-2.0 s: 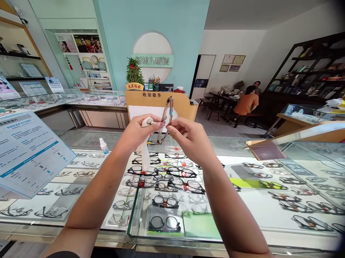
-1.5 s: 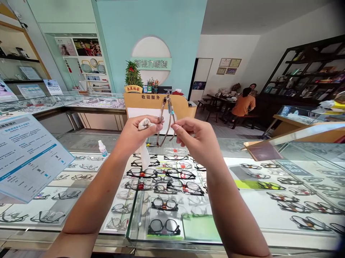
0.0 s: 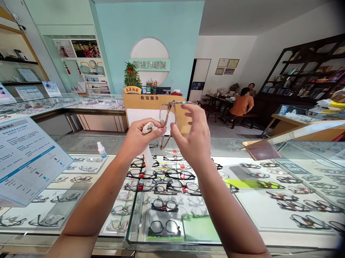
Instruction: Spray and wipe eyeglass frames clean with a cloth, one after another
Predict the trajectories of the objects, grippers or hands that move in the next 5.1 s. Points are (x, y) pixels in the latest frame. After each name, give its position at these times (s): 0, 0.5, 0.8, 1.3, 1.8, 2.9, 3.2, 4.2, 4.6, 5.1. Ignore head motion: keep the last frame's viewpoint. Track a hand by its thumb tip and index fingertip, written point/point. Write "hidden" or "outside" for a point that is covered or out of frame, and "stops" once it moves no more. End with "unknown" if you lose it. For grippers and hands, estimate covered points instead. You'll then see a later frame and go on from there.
translucent brown eyeglasses: (167, 124) (163, 122) (154, 114) (142, 108) (162, 119) (164, 149) (166, 148) (156, 156) (147, 165) (152, 159)
off-white cleaning cloth: (148, 149) (150, 148) (149, 145) (140, 139) (145, 150) (104, 179) (112, 173) stops
small white spray bottle: (102, 150) (102, 150) (102, 150) (102, 150) (102, 150) (102, 150) (99, 146) (134, 157) (136, 160) (137, 162)
left hand: (168, 129)/(162, 131) (165, 124)/(160, 126) (159, 118)/(153, 118) (147, 110)/(140, 116) (163, 124)/(159, 124) (122, 145)/(119, 139) (110, 146)/(91, 140) (125, 141)/(136, 163) (138, 151)/(139, 165) (144, 155)/(139, 168)
right hand: (175, 124)/(179, 107) (179, 125)/(179, 103) (176, 124)/(179, 115) (169, 126)/(175, 124) (153, 135)/(151, 122) (158, 160)/(156, 149) (161, 158)/(158, 149) (154, 163)/(148, 166) (147, 170)/(141, 177) (153, 162)/(146, 168)

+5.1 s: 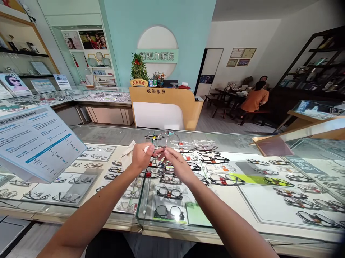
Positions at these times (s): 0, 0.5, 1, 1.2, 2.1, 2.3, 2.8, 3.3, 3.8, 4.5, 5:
translucent brown eyeglasses: (161, 147) (169, 144) (171, 145) (171, 145) (171, 144) (171, 144) (171, 145) (171, 145) (172, 145) (181, 104) (182, 104)
off-white cleaning cloth: (127, 155) (127, 155) (127, 155) (127, 155) (127, 155) (131, 157) (130, 154) (129, 151) (126, 142) (156, 123) (159, 126)
small white spray bottle: (147, 150) (137, 139) (114, 137) stops
left hand: (154, 143)/(148, 156) (138, 132)/(138, 143) (119, 136)/(115, 135) (120, 137)/(115, 136) (132, 138)/(134, 138) (134, 144)/(133, 143) (133, 145)/(130, 142) (130, 135)/(128, 133) (127, 128)/(126, 130) (163, 109)/(156, 115) (168, 115)/(162, 122)
right hand: (163, 149)/(155, 155) (169, 145)/(159, 149) (169, 145)/(160, 148) (169, 145)/(160, 148) (169, 145)/(161, 148) (169, 145)/(160, 148) (168, 145)/(160, 149) (169, 145)/(160, 149) (169, 145)/(160, 150) (182, 100)/(170, 106) (184, 102)/(172, 107)

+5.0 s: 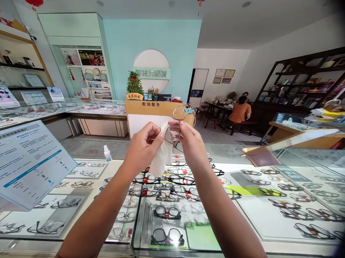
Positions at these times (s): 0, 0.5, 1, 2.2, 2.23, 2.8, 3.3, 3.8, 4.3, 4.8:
translucent brown eyeglasses: (177, 123) (180, 121) (183, 121) (176, 125) (176, 125) (178, 124) (176, 124) (175, 123) (172, 125) (170, 124)
off-white cleaning cloth: (161, 152) (168, 147) (171, 144) (175, 148) (175, 149) (181, 148) (187, 145) (177, 148) (170, 151) (174, 150)
left hand: (165, 133)/(159, 139) (168, 134)/(163, 133) (170, 137)/(172, 131) (165, 132)/(159, 136) (165, 133)/(160, 137) (169, 136)/(167, 140) (170, 133)/(161, 133) (172, 133)/(166, 140) (174, 139)/(171, 138) (176, 140)/(167, 136)
right hand: (179, 121)/(169, 125) (180, 120)/(170, 125) (182, 120)/(171, 123) (175, 122)/(165, 128) (175, 122)/(166, 128) (176, 122)/(166, 127) (174, 123)/(165, 127) (174, 124)/(162, 126) (174, 125)/(162, 127) (173, 126)/(161, 130)

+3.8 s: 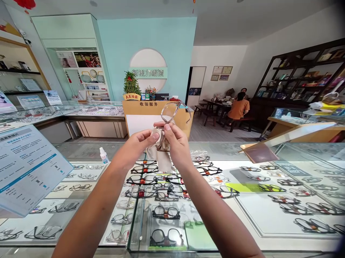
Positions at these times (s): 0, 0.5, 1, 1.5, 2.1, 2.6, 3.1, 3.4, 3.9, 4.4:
translucent brown eyeglasses: (166, 123) (163, 124) (161, 124) (164, 124) (163, 126) (163, 125) (158, 126) (159, 125) stops
off-white cleaning cloth: (161, 149) (157, 152) (157, 151) (153, 145) (159, 150) (156, 146) (155, 145) stops
left hand: (162, 133)/(158, 140) (164, 139)/(163, 138) (166, 140)/(159, 136) (168, 141)/(161, 135) (167, 142)/(157, 147) (165, 140)/(162, 138) (170, 150)/(161, 141) (170, 145)/(163, 141) (171, 143)/(164, 136) (161, 131)/(160, 137)

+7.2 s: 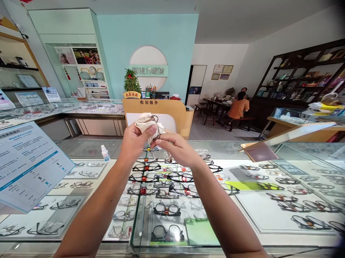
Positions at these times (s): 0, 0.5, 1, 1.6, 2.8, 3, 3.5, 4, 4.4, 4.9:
translucent brown eyeglasses: (156, 137) (163, 137) (160, 136) (165, 129) (171, 139) (171, 145) (171, 140) (152, 114) (156, 114) (158, 115)
off-white cleaning cloth: (149, 125) (152, 126) (150, 125) (141, 121) (135, 132) (143, 139) (139, 133) (120, 123) (122, 125) (122, 127)
left hand: (158, 125)/(154, 124) (155, 127)/(154, 126) (160, 130)/(155, 128) (139, 114)/(138, 115) (153, 139)/(147, 122) (165, 155)/(158, 126) (162, 150)/(148, 121) (149, 126)/(126, 111) (149, 127)/(130, 112) (148, 125)/(133, 112)
right hand: (155, 140)/(152, 151) (160, 134)/(157, 146) (156, 137)/(154, 150) (165, 126)/(156, 137) (171, 137)/(169, 154) (173, 143)/(173, 163) (181, 125)/(173, 139) (167, 129)/(177, 109) (171, 125)/(178, 108) (173, 126)/(176, 111)

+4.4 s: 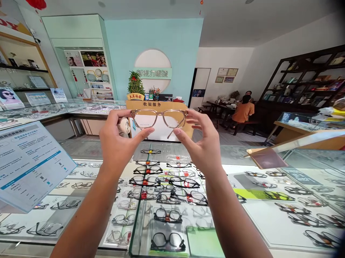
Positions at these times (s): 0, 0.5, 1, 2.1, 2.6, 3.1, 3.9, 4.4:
translucent brown eyeglasses: (160, 117) (162, 118) (164, 117) (169, 120) (168, 120) (165, 119) (166, 119) (168, 121)
off-white cleaning cloth: (125, 127) (125, 129) (125, 130) (132, 134) (132, 132) (128, 132) (129, 133) (131, 134)
left hand: (152, 129)/(133, 114) (151, 128)/(137, 114) (157, 128)/(138, 113) (162, 131)/(142, 117) (161, 130)/(142, 116) (158, 129)/(139, 115) (159, 129)/(138, 114) (161, 131)/(140, 116)
right hand: (175, 129)/(183, 111) (178, 130)/(181, 114) (184, 130)/(181, 116) (184, 131)/(186, 115) (183, 131)/(185, 114) (180, 131)/(183, 118) (181, 130)/(184, 116) (182, 131)/(182, 119)

